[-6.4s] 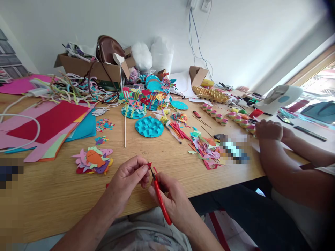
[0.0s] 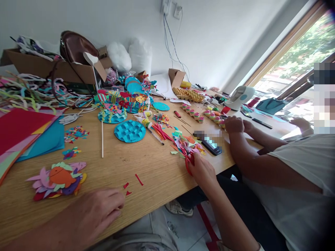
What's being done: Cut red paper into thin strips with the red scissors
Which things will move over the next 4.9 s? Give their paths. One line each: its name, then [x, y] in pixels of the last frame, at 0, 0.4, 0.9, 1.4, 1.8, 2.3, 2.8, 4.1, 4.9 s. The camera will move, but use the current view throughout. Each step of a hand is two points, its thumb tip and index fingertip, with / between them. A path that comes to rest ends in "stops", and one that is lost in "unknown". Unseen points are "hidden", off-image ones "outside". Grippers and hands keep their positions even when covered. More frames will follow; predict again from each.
red-handled scissors: [189, 160] [209, 151] [164, 175] [158, 183] [169, 174] [167, 172] [160, 195] [167, 194] [172, 180]
long jagged red paper scrap: hidden [199, 154] [151, 164] [152, 172] [151, 173] [152, 171] [149, 163] [160, 166] [155, 170]
right hand: [191, 160]/[191, 161] [196, 153]/[198, 153] [170, 175]/[166, 178] [164, 181]/[159, 187] [162, 173]/[163, 174] [157, 170]/[160, 171] [151, 189]/[150, 210] [158, 185]/[160, 204] [159, 181]/[163, 182]

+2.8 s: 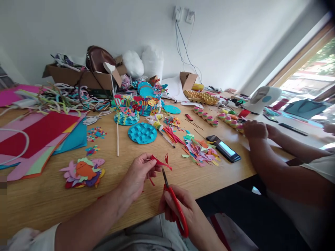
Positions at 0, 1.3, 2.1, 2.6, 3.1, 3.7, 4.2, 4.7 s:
red-handled scissors: [172, 197] [178, 196] [184, 183] [170, 173] [158, 197] [157, 196] stops
long jagged red paper scrap: [161, 164] [171, 168] [167, 172] [164, 166] stops
small red paper piece: hidden hidden hidden [154, 172] [143, 166] [145, 168] [144, 170] [142, 169]
left hand: [160, 161]/[157, 162] [168, 171]/[166, 170] [167, 174]/[166, 176] [157, 174]/[156, 179] [147, 167]/[148, 170] [149, 170]/[150, 174] [146, 171]/[147, 175] [144, 171]/[145, 176]
right hand: [163, 189]/[162, 210] [170, 186]/[172, 205] [171, 182]/[175, 184] [158, 176]/[163, 175] [147, 191]/[157, 198] [148, 188]/[160, 198] [147, 195]/[161, 203] [145, 194]/[160, 204]

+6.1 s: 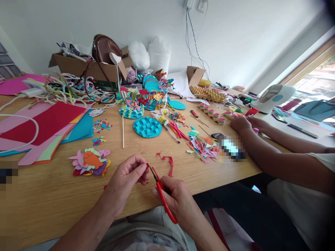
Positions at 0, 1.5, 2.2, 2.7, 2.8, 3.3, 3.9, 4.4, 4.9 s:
left hand: [148, 165]/[147, 170] [149, 165]/[148, 168] [151, 170]/[149, 177] [147, 167]/[146, 172] [147, 166]/[145, 172] [150, 169]/[149, 174] stops
right hand: [152, 188]/[166, 197] [152, 188]/[165, 198] [153, 191]/[165, 199] [152, 191]/[165, 200] [152, 190]/[165, 199] [149, 190]/[158, 198] [151, 191]/[164, 199] [150, 192]/[165, 199] [152, 190]/[164, 195]

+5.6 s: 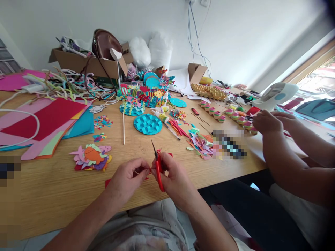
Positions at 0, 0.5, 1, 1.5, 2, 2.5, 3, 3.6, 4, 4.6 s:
red-handled scissors: [158, 167] [162, 164] [160, 165] [160, 165] [159, 182] [158, 183] [158, 184] [160, 183] [165, 178] [181, 167]
small red paper piece: [150, 169] [147, 162] [148, 165] [149, 168] [146, 158] [148, 161] [148, 162] [143, 162] [104, 135] hidden
left hand: [151, 170]/[152, 175] [146, 163]/[148, 169] [148, 167]/[152, 169] [149, 168]/[149, 175] [147, 159]/[146, 160] [150, 161]/[150, 164] [149, 163]/[148, 164] [145, 162]/[143, 166] [105, 136]/[104, 139] [97, 135]/[97, 138]
right hand: [155, 171]/[155, 171] [150, 166]/[155, 165] [153, 168]/[154, 167] [153, 170]/[154, 168] [152, 178]/[162, 184] [150, 180]/[160, 185] [150, 183]/[163, 189] [151, 182]/[164, 190] [159, 177]/[168, 182] [177, 167]/[181, 171]

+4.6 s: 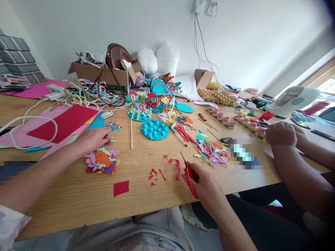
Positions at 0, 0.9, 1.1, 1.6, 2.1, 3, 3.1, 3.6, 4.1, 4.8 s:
red-handled scissors: [188, 174] [190, 157] [200, 160] [202, 161] [197, 166] [185, 201] [186, 202] [188, 198] [187, 195] [197, 177]
long jagged red paper scrap: [177, 164] [183, 165] [184, 162] [182, 165] [183, 168] [168, 163] [169, 163] [182, 167] [185, 168] [178, 166]
left hand: [107, 139]/[107, 142] [158, 166]/[162, 167] [159, 159]/[162, 149] [170, 167]/[175, 159] [170, 164]/[168, 156] [165, 163]/[162, 166] [167, 162]/[163, 165] [179, 167]/[176, 170] [182, 168]/[179, 170] [174, 167]/[171, 168]
right hand: [185, 174]/[188, 179] [185, 158]/[187, 159] [189, 161]/[191, 160] [187, 166]/[193, 164] [187, 167]/[189, 166] [180, 193]/[184, 210] [176, 195]/[180, 213] [179, 185]/[186, 200] [180, 183]/[187, 199] [183, 174]/[188, 180]

